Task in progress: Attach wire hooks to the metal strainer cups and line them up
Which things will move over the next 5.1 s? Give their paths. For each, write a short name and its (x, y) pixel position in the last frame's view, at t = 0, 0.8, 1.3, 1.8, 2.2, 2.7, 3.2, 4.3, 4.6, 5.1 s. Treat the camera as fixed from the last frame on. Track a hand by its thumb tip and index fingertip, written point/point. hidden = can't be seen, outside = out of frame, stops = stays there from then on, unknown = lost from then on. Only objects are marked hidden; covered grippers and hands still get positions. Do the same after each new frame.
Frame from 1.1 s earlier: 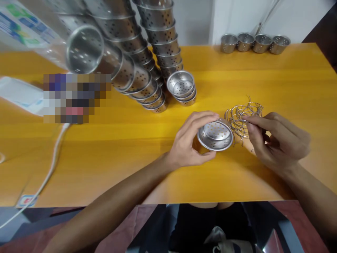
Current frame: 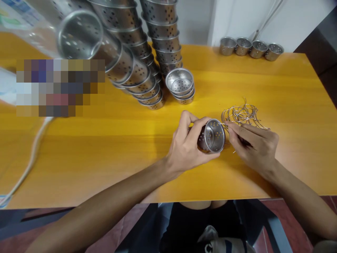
perforated steel strainer cup: (212, 137) (213, 138) (215, 142) (211, 138) (210, 137) (210, 138) (211, 136) (279, 61) (287, 52) (281, 51)
perforated steel strainer cup: (274, 52) (274, 52) (274, 52) (274, 52) (274, 52) (274, 52) (274, 52) (274, 52) (272, 48) (267, 47)
curved wire hook: (221, 124) (223, 124) (222, 128) (218, 131) (220, 131) (215, 136) (220, 127) hidden hidden hidden
left hand: (220, 143)/(213, 120) (217, 142)/(215, 120) (218, 148)/(220, 133) (216, 145)/(216, 125) (215, 144)/(215, 127) (215, 146)/(215, 133) (220, 143)/(218, 127) (205, 128)/(212, 113) stops
right hand: (233, 129)/(223, 127) (232, 128)/(223, 127) (229, 123)/(221, 121) (224, 133)/(216, 124) (222, 136)/(224, 140) (208, 145)/(231, 147) (219, 134)/(220, 125) unknown

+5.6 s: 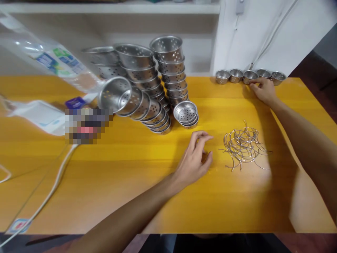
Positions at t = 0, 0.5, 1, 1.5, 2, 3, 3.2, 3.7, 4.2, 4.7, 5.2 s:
perforated steel strainer cup: (185, 112) (185, 112) (188, 112) (212, 141) (209, 146) (212, 150) (214, 156) (222, 167) (222, 168) (225, 168) (226, 169)
curved wire hook: hidden hidden hidden hidden hidden (237, 144) (237, 145) (228, 156) (229, 156) (231, 157) (232, 159)
small brass hand tool: hidden hidden hidden (235, 151) (237, 154) (254, 152) (261, 157) (249, 167) (249, 164) (252, 163) hidden
left hand: (209, 152)/(214, 139) (208, 152)/(213, 156) (206, 150)/(211, 152) (220, 157)/(202, 125) (211, 157)/(208, 129) (218, 163)/(212, 134) (221, 172)/(215, 139) (224, 182)/(222, 151) (227, 182)/(222, 153) (228, 184)/(222, 152) (227, 184)/(225, 154)
right hand: (251, 87)/(249, 83) (196, 125)/(191, 126) (197, 119)/(194, 123) (222, 150)/(219, 149) (235, 154)/(227, 141) (240, 144)/(236, 144) (241, 146)/(237, 146) (234, 158)/(226, 158) (233, 158)/(226, 158) (232, 157)/(227, 154) (230, 159)/(226, 155)

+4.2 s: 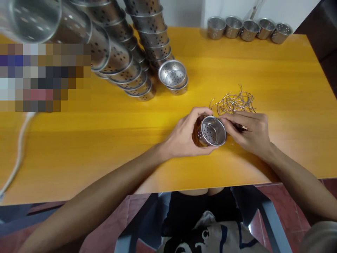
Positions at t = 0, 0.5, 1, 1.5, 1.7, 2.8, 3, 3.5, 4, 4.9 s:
perforated steel strainer cup: (212, 132) (215, 131) (217, 133) (218, 134) (218, 135) (205, 133) (204, 134) (203, 133) (208, 125) hidden
curved wire hook: (219, 120) (222, 120) (223, 121) (221, 122) (221, 123) (215, 131) (214, 133) (212, 133) hidden hidden
left hand: (217, 146)/(212, 117) (218, 148)/(212, 116) (217, 148)/(215, 118) (217, 148)/(213, 120) (217, 149)/(214, 122) (219, 152)/(214, 127) (218, 153)/(214, 128) (216, 151)/(213, 128) (219, 139)/(213, 98) (199, 119)/(206, 105)
right hand: (223, 121)/(216, 123) (222, 120)/(218, 118) (221, 120)/(216, 118) (217, 124)/(214, 125) (217, 124)/(215, 126) (214, 138)/(221, 138) (211, 142)/(222, 140) (207, 141)/(220, 142) (215, 122)/(221, 129) unknown

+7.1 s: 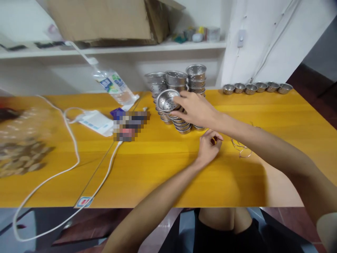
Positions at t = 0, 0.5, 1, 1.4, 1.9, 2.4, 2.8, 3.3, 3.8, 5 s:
perforated steel strainer cup: (168, 101) (172, 89) (219, 133) (219, 134) (221, 136) (227, 139) (237, 149) (239, 151) (239, 155) (230, 150)
curved wire hook: hidden hidden hidden hidden hidden (250, 136) (244, 143) (242, 143) (242, 144) (235, 147)
small brass hand tool: hidden (191, 102) hidden hidden hidden (264, 141) (259, 148) (256, 147) (258, 150) hidden
left hand: (218, 140)/(222, 141) (217, 141)/(221, 139) (226, 140)/(215, 126) (223, 142)/(218, 123) (227, 145)/(220, 123) (236, 152)/(227, 129) (242, 166)/(238, 138) (242, 167)/(241, 141) (241, 169)/(240, 151) (239, 163)/(228, 144)
right hand: (173, 111)/(175, 107) (177, 105)/(176, 95) (241, 144)/(236, 129) (244, 147)/(240, 148) unknown

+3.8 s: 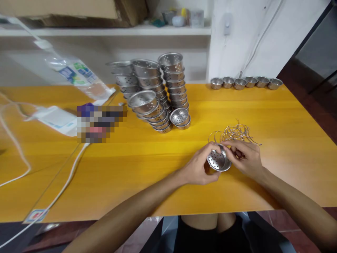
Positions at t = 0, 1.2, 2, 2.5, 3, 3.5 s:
perforated steel strainer cup: (219, 159) (210, 153) (210, 156) stops
curved wire hook: (222, 147) (214, 151) (214, 154) stops
left hand: (221, 174)/(221, 154) (219, 168)/(209, 145) (219, 171)/(211, 146) (219, 173)/(210, 149) stops
right hand: (226, 148)/(219, 146) (213, 158)/(221, 159) (214, 160)/(222, 162) stops

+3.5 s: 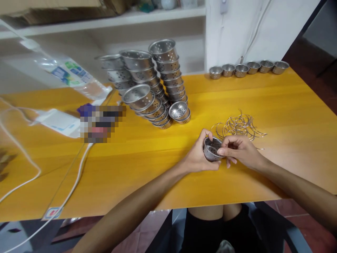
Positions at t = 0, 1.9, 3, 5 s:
perforated steel strainer cup: (213, 149) hidden (277, 68) hidden
left hand: (223, 165)/(211, 142) (212, 143)/(213, 129) (210, 140)/(214, 129) (209, 139)/(213, 130)

